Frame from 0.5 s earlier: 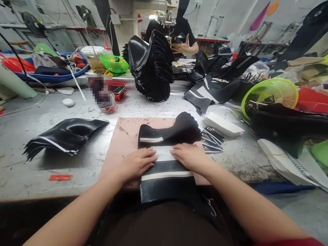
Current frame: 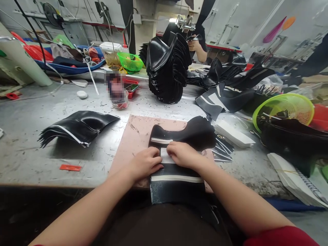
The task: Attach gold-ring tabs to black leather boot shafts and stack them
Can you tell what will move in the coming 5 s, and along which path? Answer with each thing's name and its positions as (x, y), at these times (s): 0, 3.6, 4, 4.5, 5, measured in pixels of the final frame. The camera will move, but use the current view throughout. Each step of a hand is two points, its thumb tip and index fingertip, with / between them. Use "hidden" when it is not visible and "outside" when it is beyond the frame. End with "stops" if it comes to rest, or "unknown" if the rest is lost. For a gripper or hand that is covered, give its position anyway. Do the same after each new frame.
small glossy black leather panel: (82, 126) (178, 152) (185, 157) (186, 158) (183, 155)
left hand: (162, 164)/(160, 161) (135, 190)/(140, 190) (169, 172)/(163, 171) (166, 175)/(165, 172) (165, 173)/(164, 170)
right hand: (171, 154)/(166, 154) (171, 171)/(161, 166) (177, 178)/(169, 178) (167, 178)/(162, 182) (167, 174)/(164, 179)

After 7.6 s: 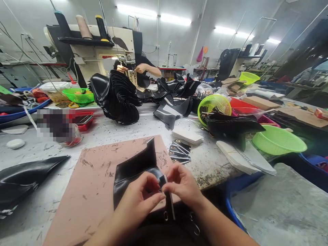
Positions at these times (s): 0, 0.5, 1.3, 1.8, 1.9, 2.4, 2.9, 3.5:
black tab with gold ring: (166, 198) (159, 196) (153, 201) (136, 197) (142, 208) (151, 182) (159, 186) (161, 187)
left hand: (161, 192)/(156, 189) (154, 197)/(153, 200) (150, 200)/(149, 204) (132, 183)/(129, 184) (142, 190)/(142, 186) (149, 183)/(151, 183) (156, 185)/(157, 188) (158, 185)/(159, 187)
right hand: (163, 184)/(169, 176) (156, 193)/(155, 196) (153, 195)/(147, 202) (179, 208)/(174, 220) (173, 232)/(165, 229) (179, 179)/(176, 180) (182, 176)/(182, 181) (181, 191)/(170, 187)

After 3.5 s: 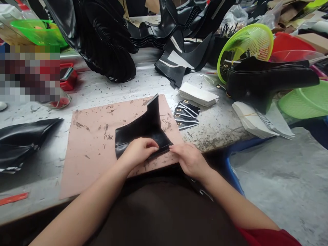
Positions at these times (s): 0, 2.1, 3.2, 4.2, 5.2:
black tab with gold ring: (160, 150) (154, 153) stops
large black leather panel with white tape: hidden hidden (155, 194) (156, 190) (166, 180)
left hand: (157, 148)/(158, 149) (121, 188)/(122, 186) (114, 195)/(122, 188) (125, 175)/(140, 165) (145, 164)/(155, 158)

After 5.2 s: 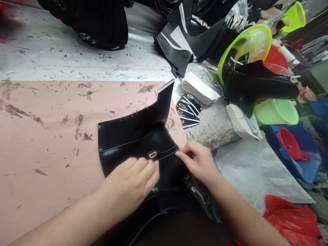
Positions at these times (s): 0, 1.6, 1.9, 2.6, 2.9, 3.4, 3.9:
small glossy black leather panel: (136, 138) (100, 142) (115, 140) (118, 126) (118, 126) (118, 126) (119, 135)
large black leather panel with white tape: (164, 188) (126, 188) (127, 201) (130, 205) (130, 205) (130, 205) (127, 208)
white reinforcement strip: hidden (197, 86) (203, 96) (123, 160) (130, 158) (119, 165) (103, 176)
left hand: (147, 176)/(158, 166) (133, 235)/(135, 223) (100, 235)/(97, 195) (98, 165)/(89, 157) (96, 166)/(99, 158) (101, 196)/(115, 171) (82, 207)/(92, 189)
right hand: (178, 152)/(184, 158) (211, 93)/(208, 90) (214, 111)/(215, 111) (151, 142)/(153, 142) (158, 143)/(155, 140) (140, 168)/(129, 159) (103, 169)/(94, 167)

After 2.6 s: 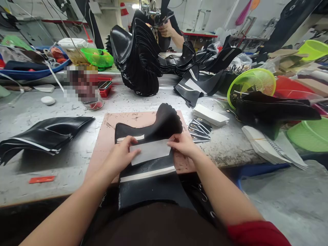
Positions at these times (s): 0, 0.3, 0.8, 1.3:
white reinforcement strip: (151, 150) (154, 151) (148, 154) (139, 158)
left hand: (139, 149)/(135, 145) (138, 149)/(139, 147) (137, 168)/(146, 157) (129, 169)/(133, 164)
right hand: (168, 143)/(169, 143) (172, 145)/(171, 143) (160, 159)/(153, 152) (139, 154)/(135, 154)

